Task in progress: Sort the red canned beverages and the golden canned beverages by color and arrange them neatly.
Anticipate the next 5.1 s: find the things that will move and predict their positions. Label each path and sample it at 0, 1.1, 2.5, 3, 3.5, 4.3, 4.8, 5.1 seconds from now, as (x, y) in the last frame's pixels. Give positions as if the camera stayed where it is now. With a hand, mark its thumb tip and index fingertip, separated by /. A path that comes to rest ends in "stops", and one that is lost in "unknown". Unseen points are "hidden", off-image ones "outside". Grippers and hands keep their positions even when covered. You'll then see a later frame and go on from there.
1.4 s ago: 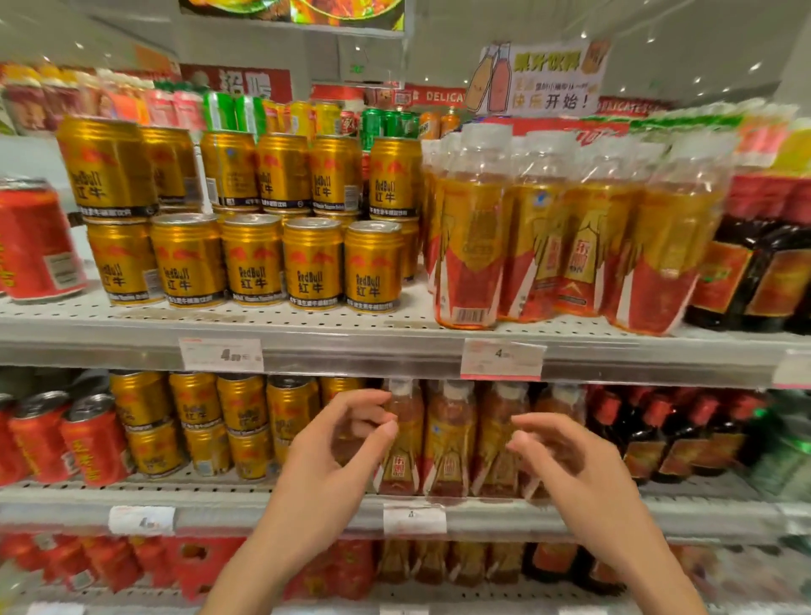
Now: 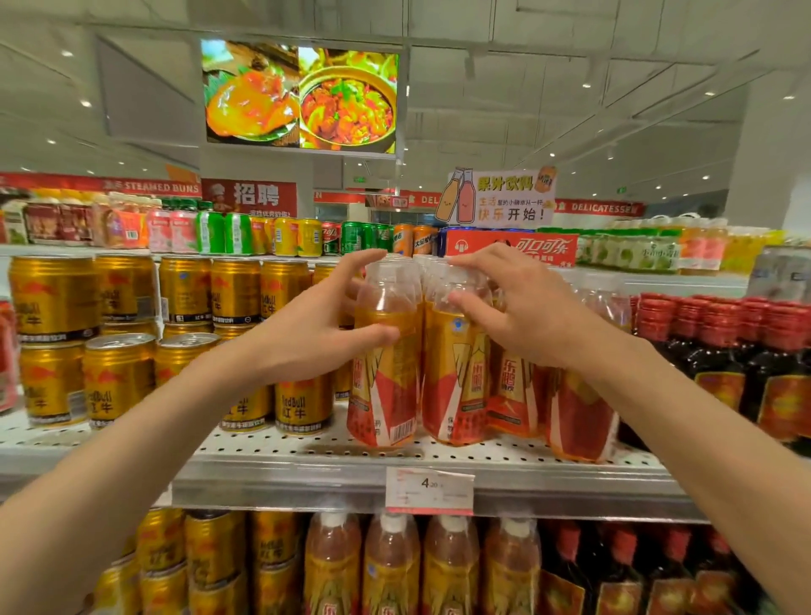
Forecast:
orange energy drink bottle with clear cap: (384, 355) (391, 357) (398, 376) stops
orange energy drink bottle with clear cap: (517, 361) (517, 361) (517, 361) (517, 361) (521, 353) (516, 347) (508, 339) (516, 339)
left hand: (403, 326)/(389, 247) (405, 343)/(396, 251) (500, 323)/(485, 254) (498, 323)/(484, 254) (493, 326)/(488, 245) (493, 324)/(485, 244) (492, 323)/(488, 243) (492, 325)/(485, 250)
right hand: (450, 292)/(448, 256) (438, 343)/(436, 244) (565, 320)/(566, 254) (557, 312)/(572, 253) (514, 327)/(517, 264) (513, 316)/(500, 255) (505, 309)/(495, 258) (534, 286)/(540, 239)

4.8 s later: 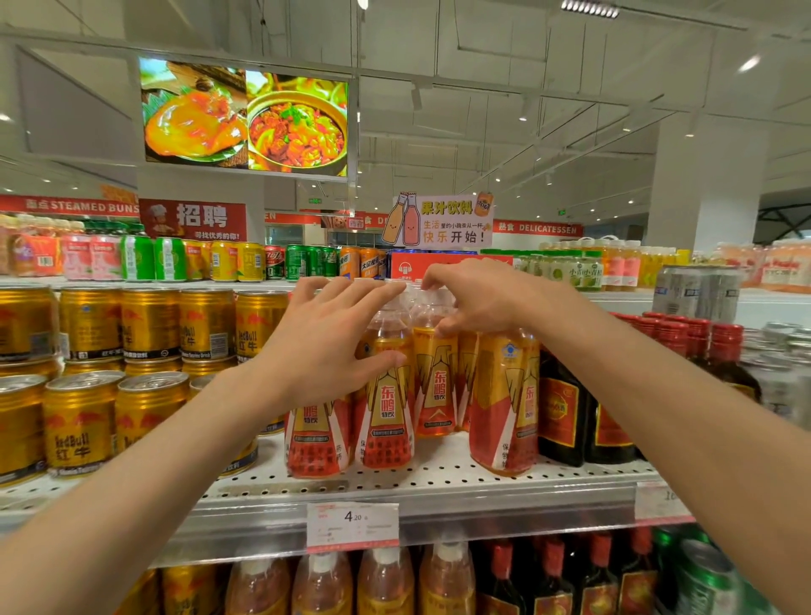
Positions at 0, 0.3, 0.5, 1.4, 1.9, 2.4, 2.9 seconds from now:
orange energy drink bottle with clear cap: (318, 407) (318, 407) (318, 407) (322, 383) (318, 384) stops
orange energy drink bottle with clear cap: (504, 384) (504, 384) (507, 387) (453, 382) (442, 380) stops
left hand: (410, 348)/(406, 270) (409, 350)/(404, 277) (408, 349)/(403, 276) (362, 370)/(301, 284) (347, 401)/(309, 345) (339, 400)/(293, 339) (343, 402)/(276, 339)
right hand: (430, 333)/(420, 283) (450, 311)/(457, 266) (464, 342)/(498, 280) (448, 392)/(481, 323) (436, 399)/(468, 342) (434, 394)/(470, 340) (432, 398)/(478, 346)

